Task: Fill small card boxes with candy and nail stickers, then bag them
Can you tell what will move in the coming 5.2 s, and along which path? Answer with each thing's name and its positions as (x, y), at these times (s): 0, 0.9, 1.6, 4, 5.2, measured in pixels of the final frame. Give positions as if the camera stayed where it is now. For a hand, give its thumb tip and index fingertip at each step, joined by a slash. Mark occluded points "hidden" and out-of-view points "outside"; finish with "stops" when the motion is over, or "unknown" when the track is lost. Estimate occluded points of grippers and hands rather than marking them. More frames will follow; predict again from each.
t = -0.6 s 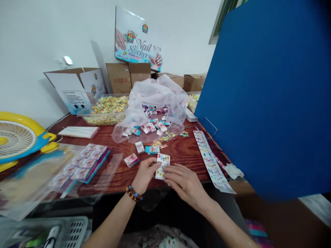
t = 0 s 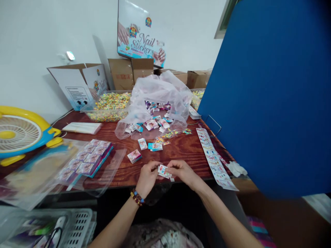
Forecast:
purple card box: hidden hidden hidden (149, 124) (170, 166)
nail sticker strip: (164, 172) (155, 170) (154, 167) (182, 159) (178, 159)
small candy packet: hidden (166, 142) (155, 168) (181, 159) (178, 160)
left hand: (163, 168)/(164, 167) (155, 166)/(153, 169) (155, 163)/(153, 165) (148, 129)/(149, 125) (166, 172)/(167, 163)
right hand: (165, 168)/(167, 172) (167, 141)/(170, 143) (157, 163)/(160, 166) (185, 157)/(184, 161) (181, 159)/(180, 163)

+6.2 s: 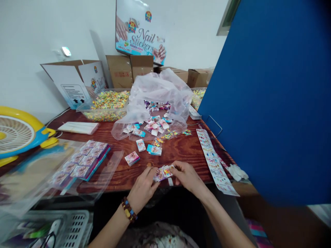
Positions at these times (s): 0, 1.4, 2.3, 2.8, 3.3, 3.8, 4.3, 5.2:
purple card box: (159, 175) (162, 172) (160, 177) (163, 182) (165, 184) (168, 191) (167, 192) (159, 178)
left hand: (156, 179)/(159, 168) (159, 176)/(161, 165) (160, 178)/(158, 170) (163, 182)/(162, 174) (165, 185)/(161, 175) (167, 191)/(161, 178) (167, 190)/(164, 175) (159, 186)/(159, 173)
right hand: (169, 169)/(170, 175) (167, 169)/(166, 170) (165, 174)/(165, 168) (166, 176)/(163, 174) (169, 174)/(166, 173) (169, 182)/(165, 179) (170, 185)/(160, 178) (161, 176)/(161, 176)

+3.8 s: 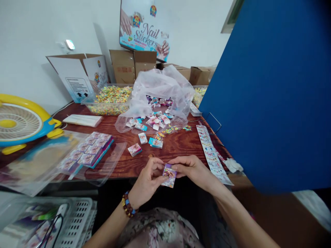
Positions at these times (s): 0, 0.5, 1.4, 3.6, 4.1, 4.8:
purple card box: (169, 176) (168, 177) (160, 167) hidden (135, 147) (135, 147)
nail sticker strip: hidden hidden hidden (207, 144) (169, 161) (170, 164)
left hand: (169, 176)/(164, 165) (168, 175)/(166, 163) (161, 174)/(160, 162) (179, 153)/(176, 141) unknown
right hand: (170, 167)/(167, 166) (171, 170)/(163, 165) (163, 165)/(162, 165) (214, 129)/(213, 133) (172, 164)/(169, 163) (171, 152)/(169, 155)

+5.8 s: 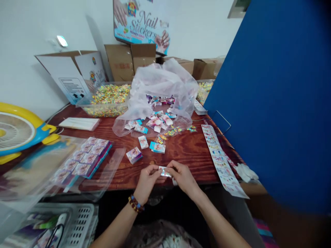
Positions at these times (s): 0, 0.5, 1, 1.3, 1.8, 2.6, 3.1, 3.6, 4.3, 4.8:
blue card box: (158, 147) (158, 147) (158, 147) (158, 147) (158, 147) (164, 149) (163, 167) (164, 169) (156, 167) (158, 169)
nail sticker strip: (165, 172) (161, 165) (159, 167) (163, 163) (164, 167) (185, 157) (180, 160) (162, 153) (167, 159) (165, 166)
small candy packet: hidden hidden (164, 141) (165, 163) (165, 168) (185, 158) (180, 160) (163, 154) (167, 160) (165, 167)
left hand: (163, 168)/(163, 169) (161, 161)/(158, 164) (158, 163)/(155, 166) (162, 158)/(159, 161) (166, 163)/(162, 164) (166, 154)/(167, 146) (161, 174)/(156, 162) (161, 176)/(161, 168) (156, 172)/(156, 164) (156, 175)/(157, 165)
right hand: (166, 167)/(168, 171) (164, 155)/(165, 160) (165, 141)/(168, 143) (169, 158)/(168, 158) (167, 163)/(166, 161) (187, 157)/(186, 158) (181, 158)/(181, 160) (162, 152)/(165, 153) (167, 159)/(169, 162) (165, 161)/(167, 165)

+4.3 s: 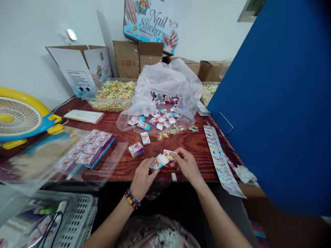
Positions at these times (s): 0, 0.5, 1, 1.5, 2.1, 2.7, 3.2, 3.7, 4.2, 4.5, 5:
blue card box: (158, 163) (160, 165) (160, 165) (159, 163) (164, 172) (164, 176) (165, 180) (163, 183) (165, 184) (166, 184) (166, 180)
nail sticker strip: (170, 155) (167, 162) (166, 163) hidden hidden hidden hidden hidden hidden hidden hidden
small candy packet: (169, 156) (167, 163) (166, 164) hidden hidden hidden hidden hidden hidden hidden hidden
left hand: (157, 168)/(158, 160) (157, 170)/(159, 160) (158, 170)/(159, 160) (160, 168)/(160, 160) (164, 174)/(162, 165) (165, 178)/(164, 170) (166, 180)/(161, 172) (165, 183)/(162, 173) (166, 185)/(163, 174) (166, 184)/(165, 174) (167, 179)/(167, 168)
right hand: (169, 155)/(171, 159) (167, 157)/(169, 161) (165, 162)/(166, 165) (164, 164)/(161, 165) (170, 168)/(169, 162) (169, 172)/(165, 170) (169, 173)/(166, 175) (167, 176)/(162, 174) (169, 176)/(161, 177) (170, 176)/(163, 175) (173, 177)/(164, 168)

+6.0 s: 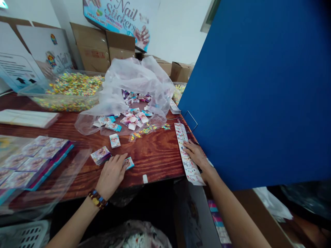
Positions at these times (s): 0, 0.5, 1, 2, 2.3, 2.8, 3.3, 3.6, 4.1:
nail sticker strip: (183, 141) (182, 141) (163, 157) (140, 165) (141, 167) (132, 168) (123, 166) (128, 163) (130, 161)
small candy packet: (132, 138) (132, 138) (132, 138) (132, 138) (132, 138) (132, 138) (133, 136) (129, 162) (131, 162)
left hand: (127, 163)/(129, 155) (129, 165)/(132, 158) (152, 161)/(153, 153) (138, 165)/(139, 166) (137, 166)/(140, 165) (130, 164)/(130, 165) (121, 162)/(122, 163) (126, 158)/(126, 160) (132, 159)/(130, 158)
right hand: (183, 148)/(181, 144) (182, 146)/(180, 144) (172, 135)/(175, 141) (143, 158)/(144, 161) (141, 163)/(143, 163) (135, 149)/(137, 155) (135, 139)/(134, 141) (137, 162)/(131, 164) (141, 162)/(133, 157)

